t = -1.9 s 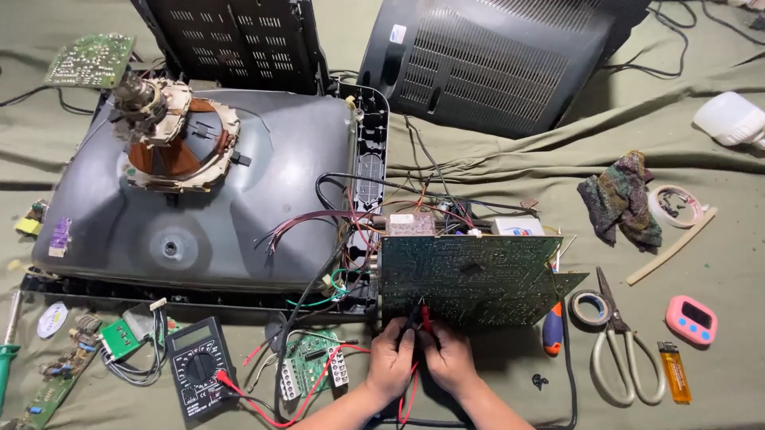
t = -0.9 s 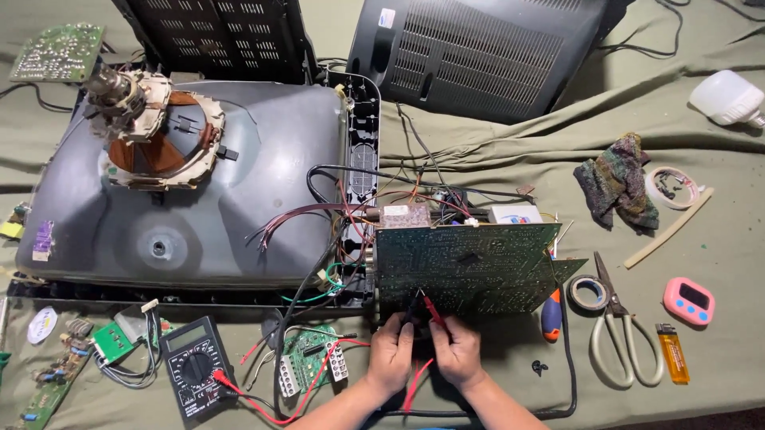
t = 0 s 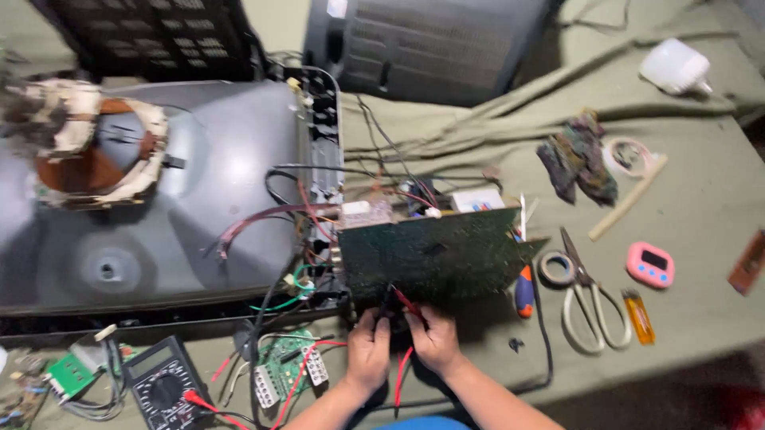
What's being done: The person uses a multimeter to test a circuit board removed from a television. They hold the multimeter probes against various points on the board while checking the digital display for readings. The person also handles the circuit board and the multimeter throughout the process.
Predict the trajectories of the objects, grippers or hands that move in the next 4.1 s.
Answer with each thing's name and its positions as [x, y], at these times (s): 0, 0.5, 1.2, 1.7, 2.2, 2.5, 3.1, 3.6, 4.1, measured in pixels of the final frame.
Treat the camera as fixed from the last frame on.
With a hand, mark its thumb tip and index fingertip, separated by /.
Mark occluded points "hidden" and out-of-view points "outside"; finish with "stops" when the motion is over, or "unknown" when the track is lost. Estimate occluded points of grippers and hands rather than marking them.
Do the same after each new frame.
right hand: [412, 315]/[404, 314] [410, 313]/[413, 326] [412, 317]/[408, 319] stops

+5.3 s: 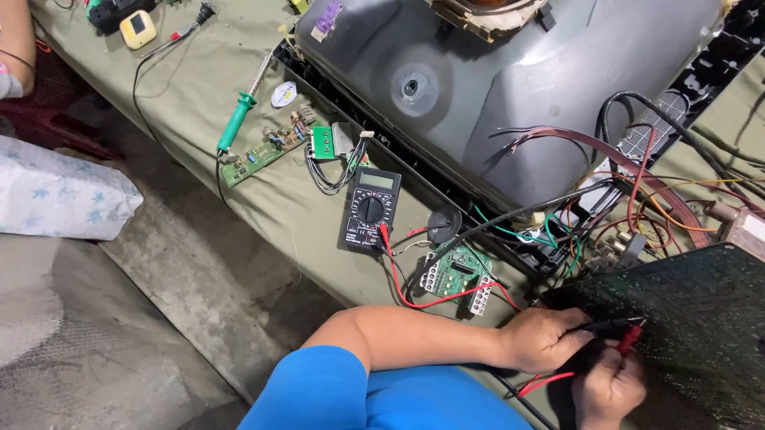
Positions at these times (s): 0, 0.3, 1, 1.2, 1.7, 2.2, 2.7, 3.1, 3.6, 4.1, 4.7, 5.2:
red multimeter probe: [628, 340] [627, 344] [605, 340] [615, 340] [619, 344] [613, 339] [609, 339] [592, 337] [606, 337] [615, 342] [604, 339] [608, 338]
black multimeter probe: [604, 325] [596, 331] [580, 322] [583, 320] [588, 324] [586, 323] [586, 324] [575, 324] [588, 324] stops
left hand: [588, 336]/[583, 333] [584, 339]/[583, 335] [570, 328]/[572, 337] [573, 328]/[574, 339] [575, 330]/[574, 342] [578, 328]/[582, 337] [578, 327]/[577, 337] [578, 327]/[574, 337] [580, 327]/[580, 337] [573, 320]/[580, 334] [576, 323]/[580, 333] [578, 325]/[581, 334]
right hand: [618, 349]/[595, 351] [602, 352]/[589, 340] [609, 352]/[590, 353] [617, 351]/[597, 357] [624, 353]/[602, 355] [614, 348]/[593, 347] [606, 346]/[592, 342] [595, 344]/[578, 346] [604, 347]/[589, 341] [616, 353]/[594, 349] [606, 348]/[589, 355] [604, 344]/[595, 330]

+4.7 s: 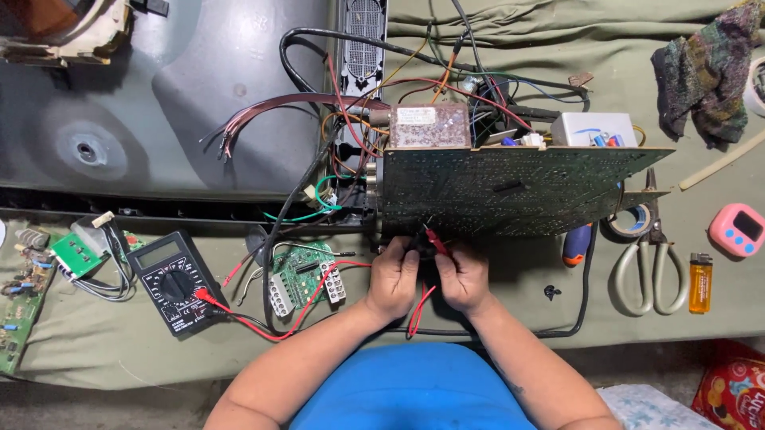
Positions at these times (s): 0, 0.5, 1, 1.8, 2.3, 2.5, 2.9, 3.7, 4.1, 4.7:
right hand: [440, 252]/[438, 263] [439, 248]/[431, 239] [446, 248]/[436, 237] [441, 248]/[432, 239] [444, 248]/[434, 241] [444, 248]/[433, 240] [446, 247]/[434, 240] [442, 250]/[432, 246] [446, 247]/[437, 241] [452, 248]/[440, 242]

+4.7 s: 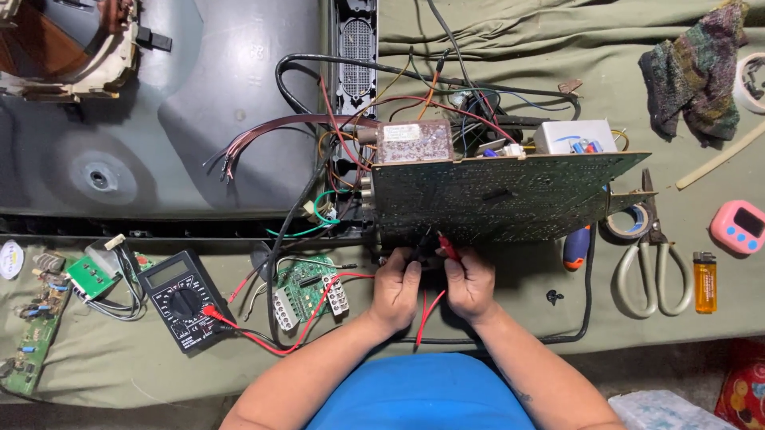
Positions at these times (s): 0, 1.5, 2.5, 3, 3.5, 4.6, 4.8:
red multimeter probe: [448, 248] [447, 249] [446, 246] [444, 246] [446, 246] [463, 231] [448, 247]
left hand: [411, 262]/[421, 264] [409, 266]/[419, 269] [412, 259]/[419, 259] [412, 259]/[418, 257] [412, 264]/[419, 262] [427, 258]/[430, 249] [433, 262]/[436, 247]
right hand: [451, 259]/[440, 253] [444, 259]/[435, 255] [443, 253]/[437, 248] [441, 257]/[434, 252] [444, 255]/[435, 250] [456, 249]/[457, 240] [437, 244]/[440, 267]

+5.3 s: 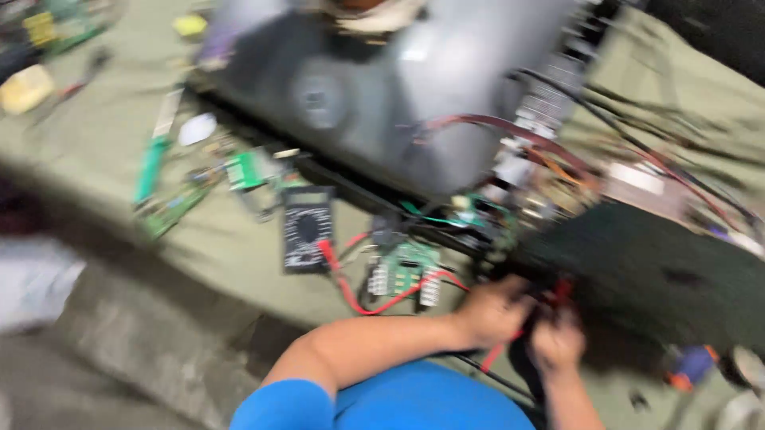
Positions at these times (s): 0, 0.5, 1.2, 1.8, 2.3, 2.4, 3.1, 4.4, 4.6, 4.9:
red multimeter probe: [561, 294] [546, 297] [542, 298] [548, 300] [542, 302] stops
left hand: [529, 297]/[532, 293] [518, 299]/[526, 300] [521, 296]/[527, 301] [521, 296]/[528, 304] [521, 296]/[526, 302] [519, 297]/[525, 303] [517, 295]/[514, 311] [517, 292]/[524, 303] stops
right hand: [545, 306]/[547, 293] [540, 306]/[532, 303] [541, 308]/[534, 306] [548, 309]/[541, 311] [540, 310]/[534, 326] [541, 308]/[534, 316] [539, 309]/[527, 319] [535, 306]/[529, 314] [539, 308]/[529, 309] [536, 308]/[527, 307]

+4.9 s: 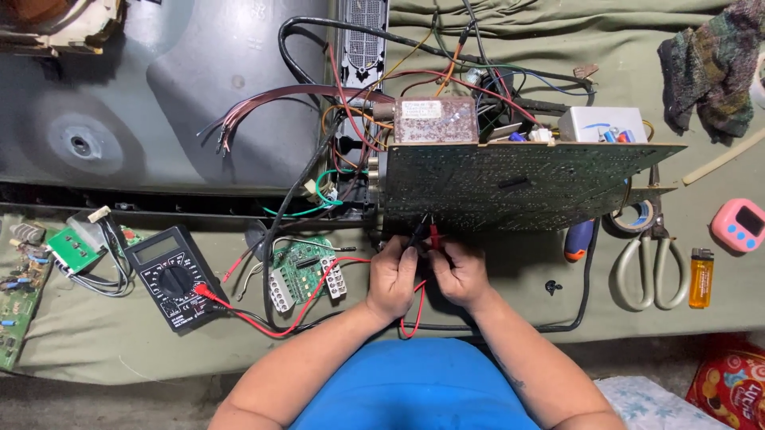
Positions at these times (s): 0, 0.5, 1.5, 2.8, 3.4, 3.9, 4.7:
red multimeter probe: [435, 238] [433, 238] [477, 257] [493, 251] stops
black multimeter probe: [417, 234] [418, 237] [426, 248] [410, 257] [413, 255] [427, 250] [429, 243]
left hand: [407, 244]/[418, 256] [408, 246]/[418, 260] [419, 259]/[430, 241] [413, 260]/[414, 251] [413, 262]/[415, 255] [427, 257]/[430, 245] [424, 253]/[428, 239]
right hand: [433, 248]/[427, 250] [432, 250]/[428, 252] [471, 270]/[487, 245] [492, 249]/[491, 251] stops

